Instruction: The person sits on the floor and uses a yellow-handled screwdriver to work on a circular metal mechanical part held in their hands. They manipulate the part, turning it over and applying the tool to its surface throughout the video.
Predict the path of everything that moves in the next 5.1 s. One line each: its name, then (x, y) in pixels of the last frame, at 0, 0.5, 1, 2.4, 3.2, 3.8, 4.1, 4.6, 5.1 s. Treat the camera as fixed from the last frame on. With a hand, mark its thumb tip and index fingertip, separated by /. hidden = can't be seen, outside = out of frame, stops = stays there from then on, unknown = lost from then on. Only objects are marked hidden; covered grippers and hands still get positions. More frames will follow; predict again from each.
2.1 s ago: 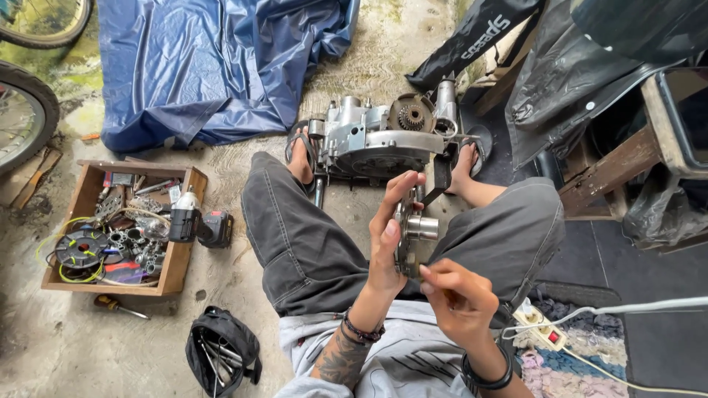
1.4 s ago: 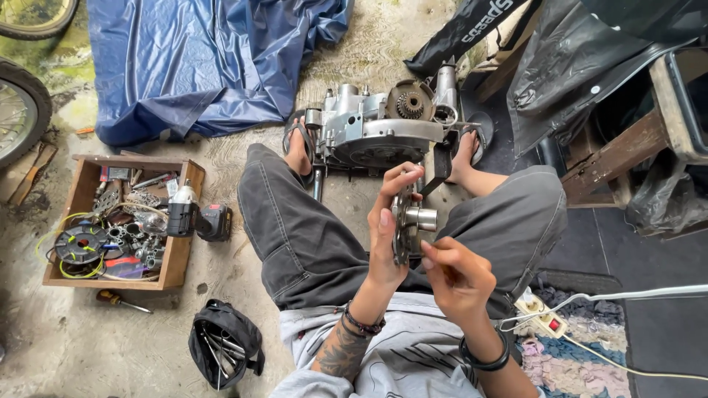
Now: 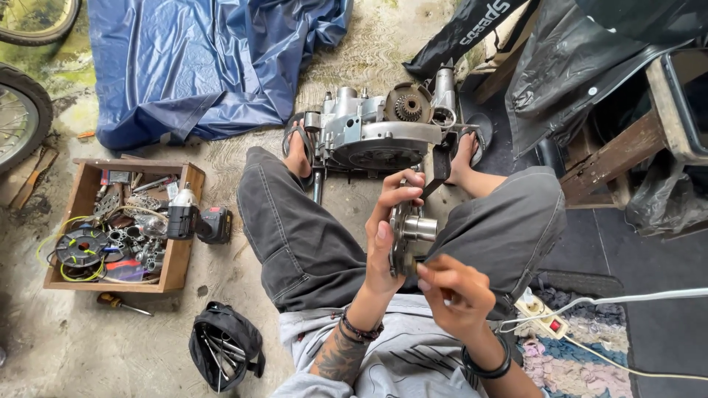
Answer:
round perforated metal plate with hub: (403, 229) (403, 229) (403, 229) (413, 229) (409, 228) (410, 231) (411, 232) (422, 229) (390, 230)
yellow-handled wire brush: (420, 270) (419, 274) (420, 276) (425, 262) (424, 260) (422, 283) (421, 291) (438, 266) (414, 282)
left hand: (384, 223)/(421, 197) (384, 222)/(419, 200) (383, 226)/(419, 203) (393, 231)/(428, 206) (387, 234)/(408, 172) (395, 256)/(409, 181) (394, 252)/(407, 174) (412, 253)/(423, 175) (361, 224)/(394, 171)
right hand: (422, 277)/(417, 275) (422, 280)/(418, 279) (418, 282)/(417, 278) (424, 270)/(421, 265) (423, 266)/(421, 259) (417, 284)/(418, 271) (416, 288)/(417, 286) (434, 266)/(435, 256) (406, 281)/(398, 278)

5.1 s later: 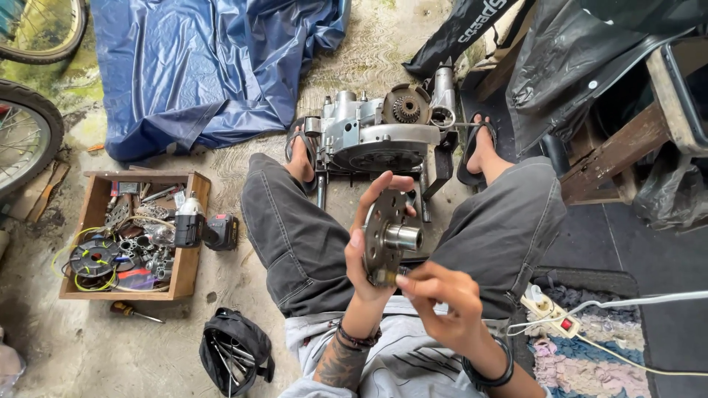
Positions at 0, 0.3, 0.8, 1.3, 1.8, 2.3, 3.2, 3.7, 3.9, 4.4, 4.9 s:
round perforated metal plate with hub: (387, 235) (392, 234) (399, 233) (385, 232) (388, 230) (403, 233) (406, 236) (412, 233) (407, 229) (397, 231) (394, 241)
yellow-handled wire brush: (415, 286) (418, 280) (421, 280) (413, 276) (417, 277) (442, 265) (441, 280) (444, 274) (453, 272) (457, 268) (445, 255)
left hand: (358, 231)/(390, 177) (365, 227)/(397, 177) (377, 226)/(410, 176) (357, 225)/(387, 166) (363, 228)/(392, 159) (383, 215)/(428, 170) (390, 219)/(438, 171) (395, 215)/(441, 171) (389, 209)/(429, 164) (367, 236)/(393, 170) (372, 264)/(386, 208)
right hand: (407, 285)/(398, 283) (412, 280)/(402, 279) (416, 280)/(408, 278) (407, 277)/(399, 275) (408, 277)/(398, 274) (422, 265)/(413, 268) (422, 280)/(413, 281) (424, 276)/(413, 277) (433, 273)/(423, 271) (439, 263)/(428, 263) (435, 256)/(433, 236)

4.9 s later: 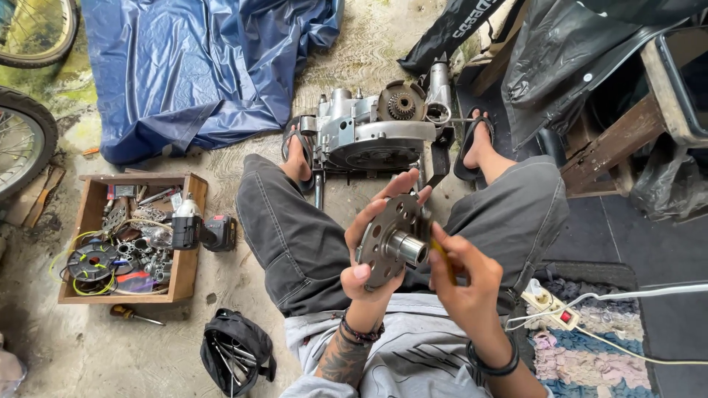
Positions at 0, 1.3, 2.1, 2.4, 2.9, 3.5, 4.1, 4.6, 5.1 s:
round perforated metal plate with hub: (392, 241) (377, 256) (359, 245) (363, 242) (362, 239) (360, 235) (365, 242) (366, 240) (378, 245)
yellow-handled wire brush: (444, 253) (431, 264) (410, 282) (414, 279) (408, 282) (413, 263) (421, 268) (424, 268) (432, 263)
left hand: (369, 265)/(383, 208) (345, 297)/(360, 246) (322, 275)/(333, 219) (329, 273)/(338, 217) (327, 268)/(336, 208) (321, 260)/(335, 193) (326, 269)/(338, 204) (330, 267)/(339, 198) (353, 274)/(364, 201)
right hand: (434, 254)/(431, 234) (424, 263)/(430, 246) (405, 281)/(406, 262) (408, 277)/(411, 258) (401, 281)/(404, 263) (410, 266)/(404, 243) (413, 269)/(409, 243) (410, 264)/(409, 248) (418, 254)/(414, 243)

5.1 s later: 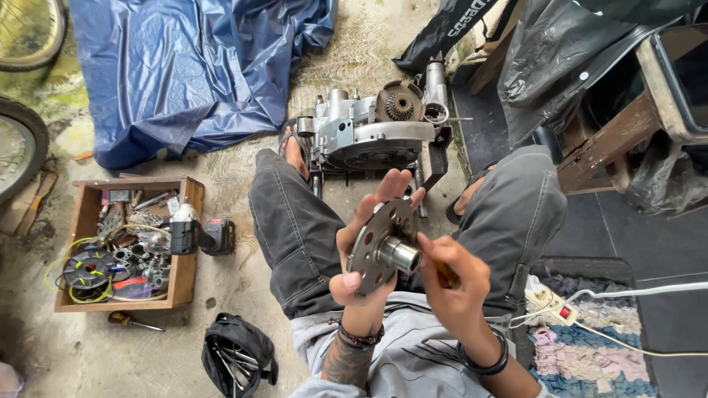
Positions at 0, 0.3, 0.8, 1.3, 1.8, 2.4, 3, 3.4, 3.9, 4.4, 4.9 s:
round perforated metal plate with hub: (384, 245) (371, 250) (383, 235) (393, 241) (394, 243) (418, 238) (427, 257) (438, 251) (443, 253) stops
yellow-handled wire brush: (436, 262) (423, 251) (432, 237) (447, 232) (445, 248) (475, 226) (485, 226) (485, 225) (487, 234) (493, 241) (492, 243)
left hand: (360, 276)/(370, 202) (346, 266)/(366, 198) (369, 272)/(381, 152) (375, 273)/(400, 174) (381, 284)/(400, 182) (412, 272)/(439, 188) (436, 289)/(469, 219) (443, 270)/(468, 208) (439, 269)/(468, 216) (435, 273)/(471, 224) (434, 268)/(472, 223)
right hand: (422, 253)/(418, 243) (414, 249)/(407, 239) (421, 225)/(413, 227) (437, 218)/(432, 209) (436, 241)/(433, 230) (458, 221)/(464, 219) (468, 225)/(475, 226) (466, 235)/(475, 232) (465, 252)/(481, 235) (474, 260)/(488, 243) (476, 253)/(491, 244)

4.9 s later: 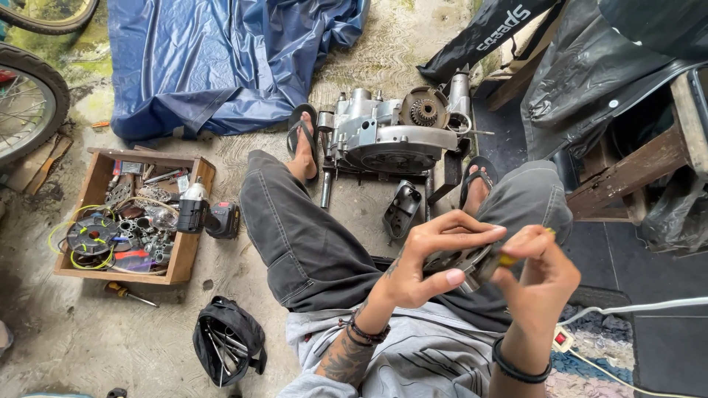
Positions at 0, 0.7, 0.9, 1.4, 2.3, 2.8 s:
round perforated metal plate with hub: (467, 263) (465, 258) (466, 259) (467, 255) (441, 214) (452, 229)
yellow-handled wire brush: (510, 256) (524, 243) (500, 255) (494, 254) (484, 258) (492, 240)
left hand: (457, 272)/(497, 233) (453, 266)/(501, 229) (451, 268)/(498, 228) (453, 281)/(493, 220) (412, 203)/(438, 173) (455, 232)/(474, 203)
right hand: (492, 264)/(508, 257) (505, 250)/(519, 246) (486, 269)/(499, 258) (474, 266)/(490, 246) (490, 246)/(500, 231) (488, 247)/(479, 244)

